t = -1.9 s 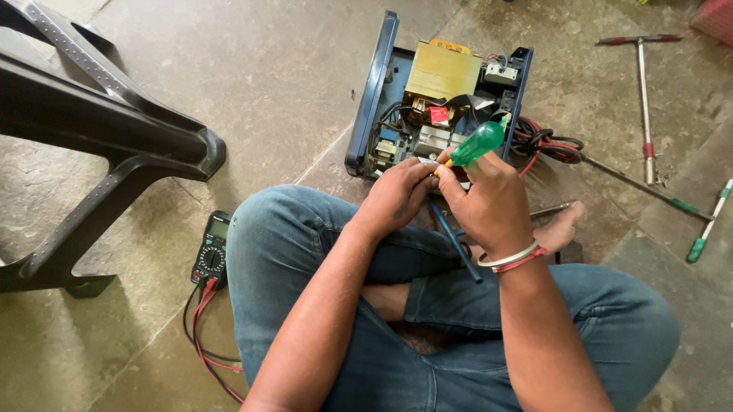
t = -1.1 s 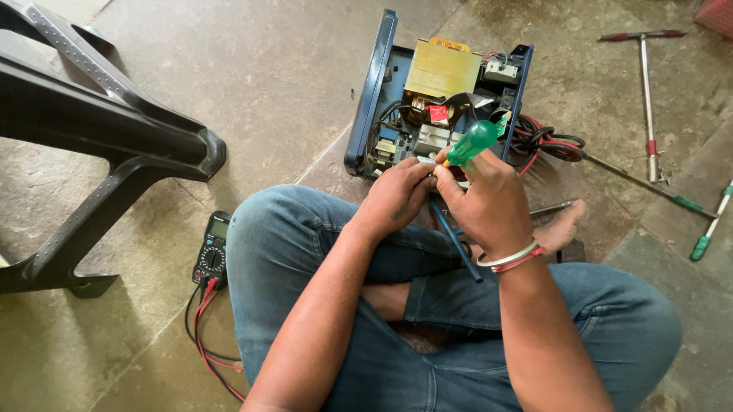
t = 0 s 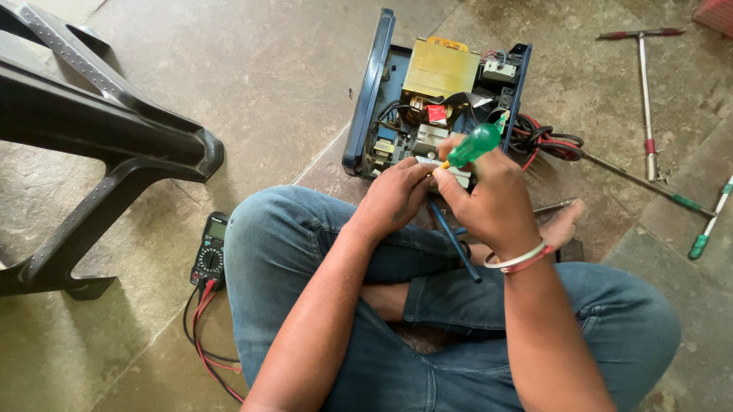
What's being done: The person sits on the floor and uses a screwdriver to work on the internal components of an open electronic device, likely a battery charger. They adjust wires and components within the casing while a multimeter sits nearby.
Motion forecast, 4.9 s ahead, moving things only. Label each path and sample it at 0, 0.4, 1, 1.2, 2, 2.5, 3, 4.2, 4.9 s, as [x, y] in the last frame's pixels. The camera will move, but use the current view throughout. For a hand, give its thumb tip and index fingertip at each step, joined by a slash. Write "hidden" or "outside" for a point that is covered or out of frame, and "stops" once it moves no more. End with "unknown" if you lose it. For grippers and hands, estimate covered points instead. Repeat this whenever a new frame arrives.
screwdriver with green handle and yellow shaft: [466, 151] [481, 153] [468, 139] [452, 148] [474, 156] [475, 152] [474, 151] [550, 173] [552, 178]
left hand: [432, 181]/[435, 174] [435, 183]/[435, 178] [435, 178]/[431, 174] [435, 179]/[424, 169] [446, 183]/[435, 175] [449, 185]/[445, 178] [435, 208]/[423, 202] [444, 195]/[438, 198] [478, 193]/[485, 181]
right hand: [436, 169]/[445, 142] [485, 181]/[457, 156] [427, 154]/[439, 146] [432, 164]/[437, 146] [443, 174]/[450, 158] [454, 172]/[455, 155] [462, 171]/[470, 157] [532, 182]/[536, 169] [525, 179]/[526, 172]

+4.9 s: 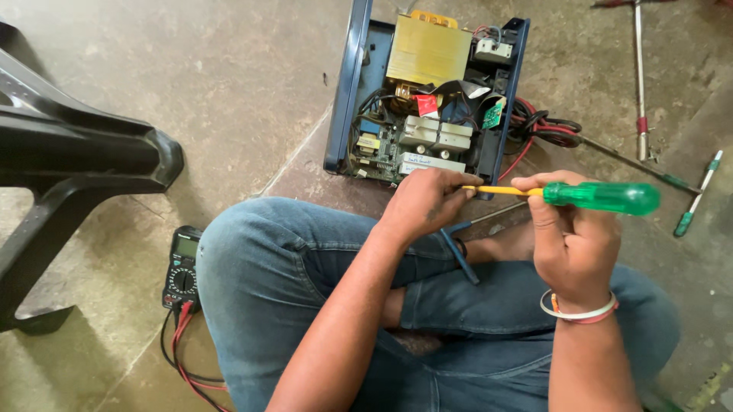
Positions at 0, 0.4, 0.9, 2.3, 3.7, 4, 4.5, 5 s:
screwdriver with green handle and yellow shaft: [566, 195] [564, 195] [571, 180] [567, 190] [546, 196] [540, 193] [534, 195] [545, 180]
left hand: [473, 195]/[480, 181] [475, 198]/[477, 186] [475, 193]/[473, 184] [476, 199]/[479, 187] [488, 202]/[480, 183] [486, 203]/[481, 189] [483, 202]/[476, 184] [442, 200]/[443, 201]
right hand: [535, 193]/[535, 185] [532, 191]/[533, 184] [536, 182]/[542, 171] [551, 178]/[538, 203] [492, 201]/[495, 185] [493, 205]/[495, 188] [491, 201]/[495, 184] [502, 187]/[504, 177]

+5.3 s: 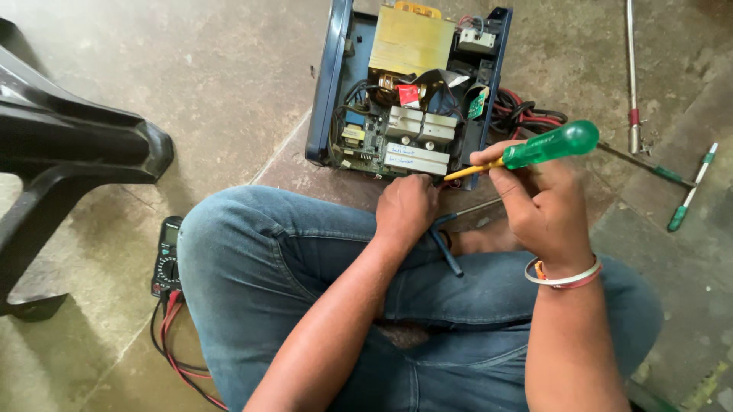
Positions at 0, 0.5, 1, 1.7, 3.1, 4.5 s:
screwdriver with green handle and yellow shaft: [521, 156] [522, 161] [560, 157] [645, 164] [540, 193] [578, 89]
left hand: [435, 186]/[429, 190] [440, 184]/[439, 179] [438, 188]/[438, 183] [412, 198]/[410, 194] [328, 28]/[346, 34] [322, 82]/[343, 81]
right hand: [495, 166]/[485, 156] [500, 180]/[492, 165] [530, 174]/[522, 162] [595, 173]/[584, 162] [619, 157]/[602, 150] [561, 94]/[546, 91]

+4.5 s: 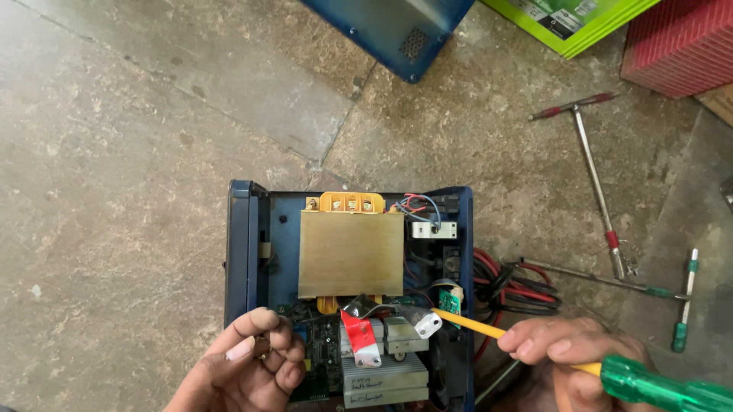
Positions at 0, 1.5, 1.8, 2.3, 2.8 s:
screwdriver with green handle and yellow shaft: [607, 372] [556, 376] [562, 399] [528, 317] [524, 328]
left hand: [241, 345]/[273, 318] [303, 327]/[332, 314] [310, 324]/[338, 312] [398, 378]/[427, 366] [414, 345]/[406, 317]
right hand: [584, 374]/[557, 351] [525, 384]/[504, 356] [517, 390]/[505, 379] [509, 344]/[497, 313] [527, 354]/[495, 321]

